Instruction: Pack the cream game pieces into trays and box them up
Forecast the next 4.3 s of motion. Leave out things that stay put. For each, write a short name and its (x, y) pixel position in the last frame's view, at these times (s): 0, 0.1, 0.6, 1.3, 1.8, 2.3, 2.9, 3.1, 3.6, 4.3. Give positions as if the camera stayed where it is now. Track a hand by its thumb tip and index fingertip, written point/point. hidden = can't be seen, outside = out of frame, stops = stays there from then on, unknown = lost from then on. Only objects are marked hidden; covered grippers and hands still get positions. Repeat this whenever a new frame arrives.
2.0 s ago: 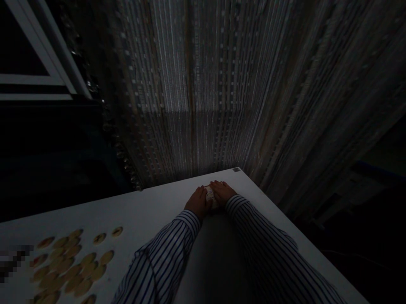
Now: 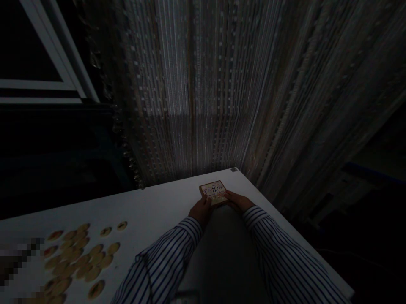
left hand: (212, 209)/(211, 199) (211, 209)/(211, 199) (210, 209)/(211, 198) (210, 208)/(210, 198) (210, 209)/(210, 198) (209, 208)/(211, 199) (209, 211)/(210, 198) (210, 210)/(210, 196) (200, 207)/(196, 201) (178, 223)/(179, 219)
right hand: (229, 204)/(223, 194) (229, 204)/(223, 194) (229, 203)/(223, 195) (229, 203)/(222, 195) (229, 203)/(222, 195) (229, 203)/(222, 194) (231, 206)/(226, 193) (231, 205)/(226, 193) (225, 204)/(223, 193) (207, 215)/(204, 203)

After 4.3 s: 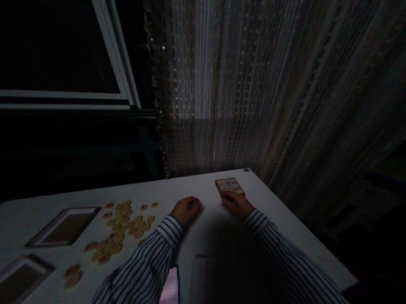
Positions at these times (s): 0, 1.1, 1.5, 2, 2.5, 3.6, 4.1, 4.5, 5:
left hand: (201, 204)/(201, 202) (169, 213)/(169, 208) (155, 220)/(155, 212) (138, 238)/(141, 229) (115, 252)/(118, 245) outside/(34, 295) unknown
right hand: (224, 201)/(221, 193) (190, 211)/(188, 202) (180, 217)/(178, 207) (168, 225)/(166, 216) (159, 231)/(155, 223) (118, 255)/(114, 248) (86, 271)/(83, 266) (66, 277)/(61, 274) (50, 273)/(52, 270)

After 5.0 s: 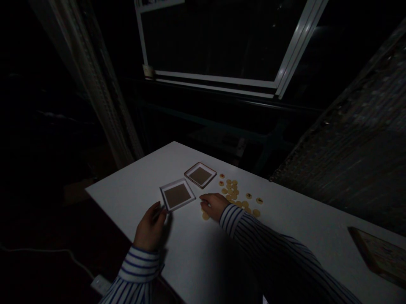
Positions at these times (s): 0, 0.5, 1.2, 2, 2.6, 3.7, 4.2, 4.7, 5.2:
white tray with brown center: (178, 195) (177, 195) (178, 195) (177, 189) (183, 184) (226, 187) (241, 191) (256, 196) (272, 204)
right hand: (203, 203)/(200, 201) (197, 194)/(197, 198) (194, 193)/(195, 197) (195, 191)/(193, 194) (203, 191)/(200, 189) (250, 204)/(245, 199) (266, 209)/(261, 203) (283, 218)/(277, 208) (299, 230)/(293, 220)

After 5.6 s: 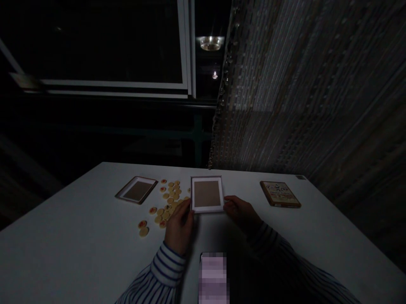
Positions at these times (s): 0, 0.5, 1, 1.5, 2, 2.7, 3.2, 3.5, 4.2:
white tray with brown center: (207, 194) (214, 197) (220, 200) (222, 206) (223, 209) stops
left hand: (193, 211)/(192, 200) (201, 212)/(200, 201) (205, 217)/(205, 206) (208, 222)/(210, 211) (209, 222)/(210, 214) (210, 224)/(212, 216) (210, 224)/(211, 216) (210, 224)/(212, 216) (192, 197)/(192, 191)
right hand: (226, 207)/(223, 201) (233, 211)/(230, 204) (238, 216)/(235, 207) (239, 220)/(236, 212) (239, 222)/(237, 213) (239, 223)/(236, 217) (238, 224)/(235, 218) (238, 225)/(236, 218) (249, 212)/(245, 205)

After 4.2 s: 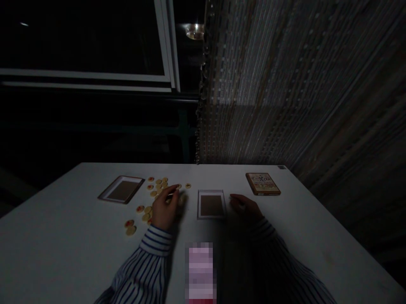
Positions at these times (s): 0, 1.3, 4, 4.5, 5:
round cream game piece: hidden (179, 218) (207, 197) (205, 198) hidden
left hand: (178, 193)/(178, 187) (180, 220)/(180, 211) (206, 198)/(208, 197) (203, 197)/(205, 197) (196, 201)/(196, 199)
right hand: (234, 202)/(230, 196) (211, 194)/(206, 192) (212, 199)/(208, 199) (206, 202)/(207, 200) (212, 198)/(211, 196)

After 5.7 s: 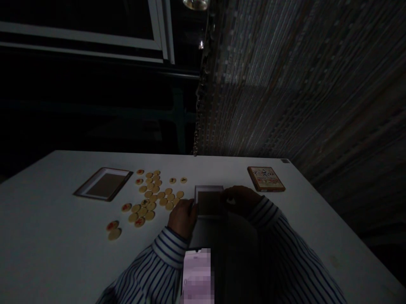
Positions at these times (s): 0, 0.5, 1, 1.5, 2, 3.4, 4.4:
left hand: (196, 205)/(197, 202) (196, 205)/(197, 201) (196, 205)/(196, 200) (195, 205)/(196, 200) (195, 205)/(196, 200) (195, 205)/(196, 200) (196, 216)/(193, 204)
right hand: (226, 206)/(222, 202) (224, 210)/(223, 208) (222, 214)/(223, 213) (223, 214)/(221, 211) (223, 215)/(220, 210) (223, 213)/(221, 210) (230, 212)/(226, 198)

